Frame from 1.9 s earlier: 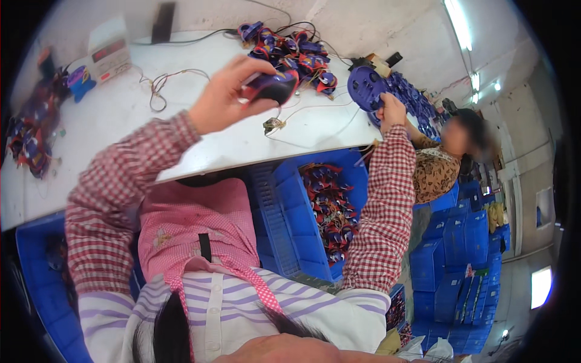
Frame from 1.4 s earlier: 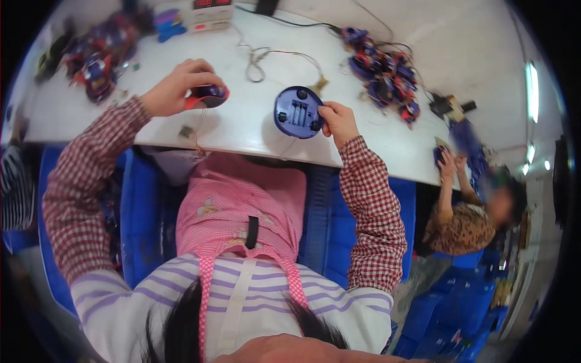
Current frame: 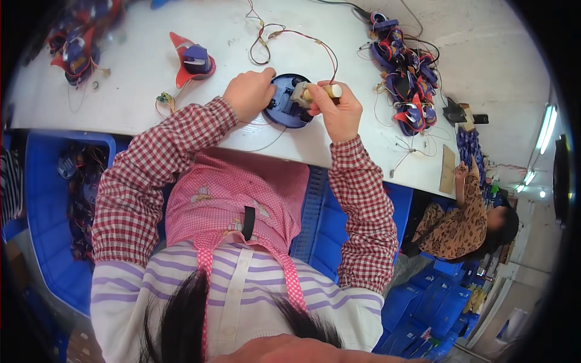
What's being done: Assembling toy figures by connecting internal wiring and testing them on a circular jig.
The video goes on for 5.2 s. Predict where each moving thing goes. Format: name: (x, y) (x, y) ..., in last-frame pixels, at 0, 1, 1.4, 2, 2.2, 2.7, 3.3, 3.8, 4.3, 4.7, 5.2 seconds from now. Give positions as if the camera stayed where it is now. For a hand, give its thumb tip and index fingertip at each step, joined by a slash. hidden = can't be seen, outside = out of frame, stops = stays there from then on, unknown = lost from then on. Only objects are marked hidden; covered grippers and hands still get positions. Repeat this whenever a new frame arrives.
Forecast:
wired test plug with cream handle: (314, 93) (302, 97) (298, 102) stops
wire harness with small circuit boards: (166, 101) (166, 101) (166, 101) (180, 131) (182, 133) (181, 122) (180, 119) stops
left hand: (271, 87)/(267, 74) (272, 93)/(272, 83) (272, 93)/(272, 82) (189, 112)/(174, 95) (199, 80)/(174, 57) (177, 82)/(180, 55) (165, 96)/(176, 82) (167, 91)/(170, 83) (157, 107)/(158, 89) (181, 149)/(180, 139) (172, 148)/(177, 136)
right hand: (310, 88)/(315, 87) (296, 98)/(306, 89) (294, 103)/(301, 97) (289, 122)/(297, 108) (217, 155)/(217, 142) (184, 162)/(181, 153) (183, 158)/(177, 155) (181, 159)/(174, 158) (182, 162)/(180, 154) (189, 156)/(188, 141) (214, 138)/(215, 124)

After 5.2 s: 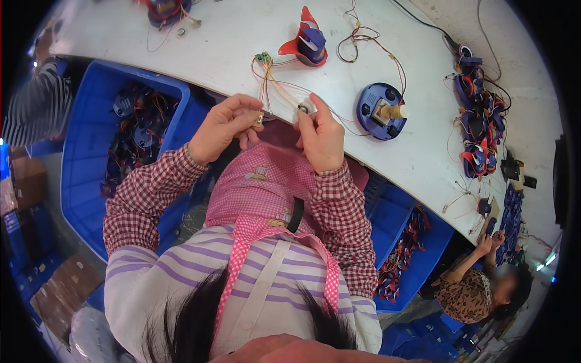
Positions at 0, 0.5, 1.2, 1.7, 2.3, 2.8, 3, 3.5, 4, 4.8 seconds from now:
left hand: (254, 117)/(262, 107) (255, 118)/(263, 105) (249, 71)/(263, 58) (248, 72)/(262, 58) (253, 126)/(253, 114) (279, 125)/(273, 120) (271, 125)/(267, 120) (258, 124)/(260, 116) (263, 124)/(265, 116) unknown
right hand: (299, 120)/(303, 107) (264, 125)/(268, 113) (313, 125)/(316, 113) (313, 117)/(318, 105) (309, 118)/(315, 108) (309, 117)/(315, 107) (311, 116)/(317, 107) stops

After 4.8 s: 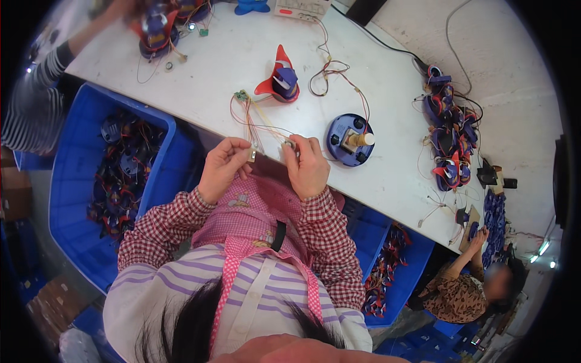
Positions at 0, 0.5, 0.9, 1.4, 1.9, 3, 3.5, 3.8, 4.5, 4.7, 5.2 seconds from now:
purple and red toy head: (283, 81) (283, 81) (283, 81) (283, 81) (283, 81) (299, 71) (301, 62) (321, 62) (352, 132) (317, 115) (83, 161)
round purple toy base: (350, 140) (350, 140) (350, 140) (350, 140) (352, 137) (356, 138) (356, 138) (356, 138) (356, 150) (323, 125) (98, 166)
wired test plug with cream handle: (358, 140) (358, 140) (358, 140) (358, 140) (362, 138) (396, 130) stops
wire harness with small circuit boards: (251, 123) (252, 120) (250, 118) (254, 117) (254, 117) (260, 110) (255, 87) (316, 120) (348, 177) (321, 173) (96, 144)
right hand: (288, 149)/(293, 139) (290, 149)/(295, 140) (264, 158)/(264, 150) (279, 163)/(284, 154) (351, 138)/(360, 129) (257, 119)/(267, 101) (261, 91)/(268, 85) (331, 118)/(328, 118) (366, 139)/(376, 133) (356, 126)/(363, 111) (218, 129)/(212, 104)

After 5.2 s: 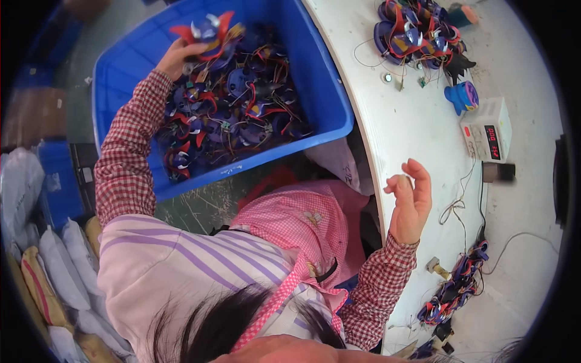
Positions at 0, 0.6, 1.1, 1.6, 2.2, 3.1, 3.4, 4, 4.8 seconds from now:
wired test plug with cream handle: (438, 268) (438, 268) (438, 268) (438, 268) (438, 268) (438, 268) (438, 268) (437, 247) (428, 247)
purple and red toy head: (438, 304) (438, 304) (438, 304) (437, 301) (431, 328) (437, 159) (441, 170) stops
round purple toy base: hidden hidden (425, 296) (423, 299) (421, 353) (420, 230) (416, 229) (417, 233) (420, 237)
wire harness with small circuit boards: (418, 319) (418, 319) (408, 308) (403, 307) (402, 335) (402, 162) (412, 172) stops
left hand: (203, 49)/(206, 36) (196, 62)/(181, 62) (417, 291)/(426, 290) (431, 292)/(441, 295) (424, 314)/(437, 323) (429, 144)/(439, 158) (438, 155)/(453, 171) (424, 219)/(427, 213) (424, 220)/(428, 217)
right hand: (394, 181)/(404, 158) (429, 250)/(437, 244) (427, 313)/(426, 312) (427, 306)/(424, 306) (416, 357)/(421, 352) (419, 245)/(417, 242) (421, 252)/(420, 255) (435, 246)/(439, 245) (422, 244)/(431, 244)

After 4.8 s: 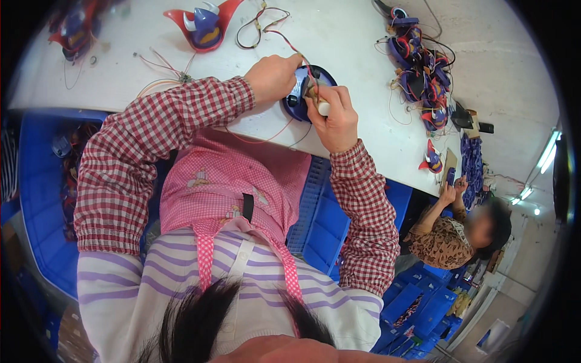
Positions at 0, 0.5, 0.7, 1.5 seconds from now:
left hand: (289, 75)/(293, 66) (295, 70)/(296, 64) (194, 83)/(199, 73) (184, 84)/(189, 74)
right hand: (312, 100)/(320, 89) (310, 96)/(321, 84) (308, 142)/(318, 125) (202, 149)/(200, 139)

